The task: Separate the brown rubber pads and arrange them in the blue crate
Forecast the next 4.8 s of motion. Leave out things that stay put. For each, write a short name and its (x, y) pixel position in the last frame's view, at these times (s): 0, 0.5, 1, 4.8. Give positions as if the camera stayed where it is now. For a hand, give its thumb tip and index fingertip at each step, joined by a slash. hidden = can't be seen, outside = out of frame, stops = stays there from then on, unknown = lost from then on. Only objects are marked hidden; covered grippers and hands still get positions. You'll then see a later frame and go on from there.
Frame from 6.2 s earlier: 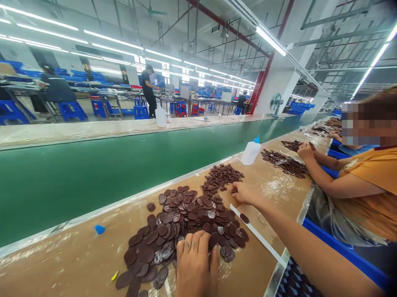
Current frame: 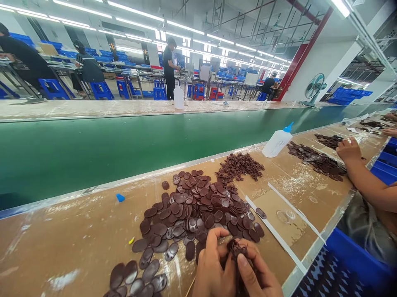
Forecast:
small brown rubber piece: (236, 248) (234, 246) (236, 245) outside

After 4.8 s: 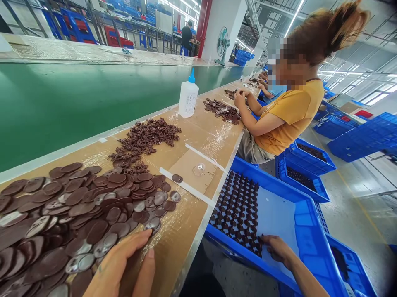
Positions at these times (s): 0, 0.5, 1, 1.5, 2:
small brown rubber piece: hidden hidden hidden (172, 137) (164, 160)
right hand: (260, 235)/(261, 241) (264, 232)/(265, 237) (224, 159)/(224, 159) (170, 145)/(175, 145) (156, 168)/(168, 155)

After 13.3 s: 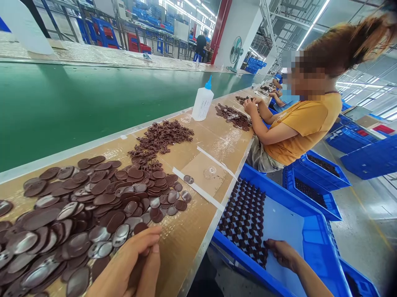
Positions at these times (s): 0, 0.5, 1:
right hand: (267, 240)/(272, 248) (265, 237)/(269, 247) (266, 188)/(264, 187)

